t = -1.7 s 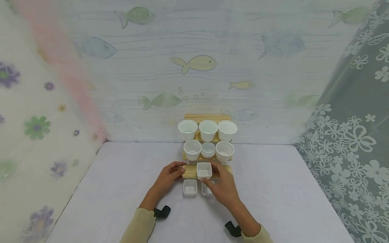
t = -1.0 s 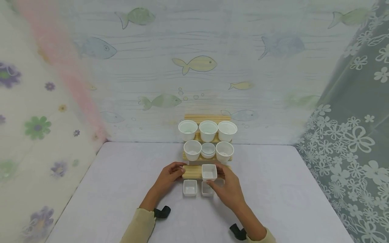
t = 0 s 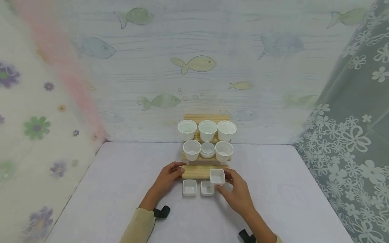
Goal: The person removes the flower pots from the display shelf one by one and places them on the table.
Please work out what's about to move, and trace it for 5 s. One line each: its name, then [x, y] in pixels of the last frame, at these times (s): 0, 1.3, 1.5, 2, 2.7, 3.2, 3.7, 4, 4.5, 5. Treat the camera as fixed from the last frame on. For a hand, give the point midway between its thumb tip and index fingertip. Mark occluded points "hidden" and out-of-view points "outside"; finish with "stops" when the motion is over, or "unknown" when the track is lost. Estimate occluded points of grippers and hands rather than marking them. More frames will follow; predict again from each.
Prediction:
square white flower pot: [218, 177] [223, 184] [224, 186] [224, 189] [226, 191] [227, 191] [227, 190] [224, 186] stops
right hand: [217, 178] [223, 186] [223, 187] [225, 191] [229, 193] [229, 193] [228, 191] [231, 185] [229, 172] [226, 162]

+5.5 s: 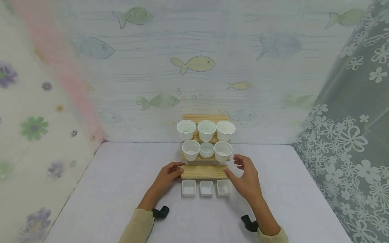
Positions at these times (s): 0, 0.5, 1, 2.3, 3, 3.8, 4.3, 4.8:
round white flower pot: [223, 151] [223, 151] [223, 151] [224, 154] [226, 156] [228, 159] [230, 162] [228, 168]
left hand: [183, 168] [183, 168] [183, 169] [184, 176] stops
right hand: [228, 162] [227, 158] [226, 157] [226, 158] [227, 161] [230, 164] [231, 167] [230, 173]

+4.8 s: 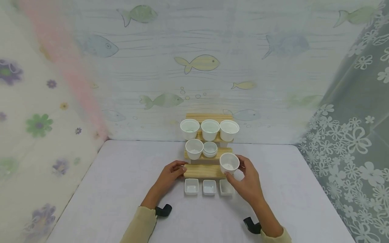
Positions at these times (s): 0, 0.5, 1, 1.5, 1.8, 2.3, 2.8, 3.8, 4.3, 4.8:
round white flower pot: [229, 163] [219, 165] [213, 163] [206, 165] [203, 167] [198, 171] [196, 176] [190, 185] [188, 188] [190, 195]
left hand: [185, 166] [184, 161] [184, 158] [183, 156] [184, 156] [184, 156] [184, 158] [184, 159] stops
right hand: [228, 165] [218, 166] [212, 165] [205, 166] [202, 168] [197, 172] [195, 177] [190, 186] [188, 189] [189, 196]

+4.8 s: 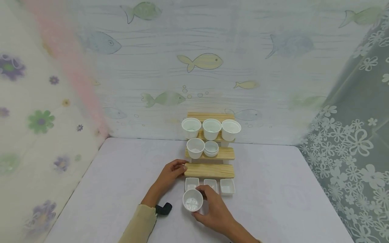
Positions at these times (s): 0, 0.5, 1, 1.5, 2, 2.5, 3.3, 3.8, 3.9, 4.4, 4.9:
round white flower pot: [193, 200] [193, 208] [194, 208] [194, 207] [194, 207] [196, 211] stops
right hand: [192, 201] [193, 210] [194, 210] [194, 208] [195, 207] [198, 205] [213, 186] [217, 176] [218, 174] [219, 165] [217, 160]

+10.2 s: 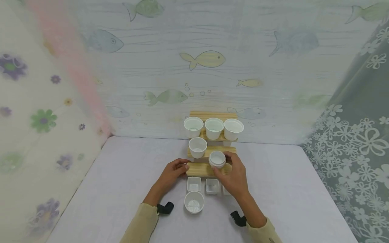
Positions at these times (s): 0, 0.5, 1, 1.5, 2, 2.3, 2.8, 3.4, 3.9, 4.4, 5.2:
small round white ribbed pot: [217, 159] [218, 162] [219, 166] [220, 171] [220, 175] [219, 177] [218, 182] [218, 187] [218, 191] [218, 195] [216, 199]
right hand: [216, 160] [216, 162] [217, 167] [218, 172] [218, 176] [216, 177] [216, 183] [216, 188] [215, 192] [216, 195] [214, 200]

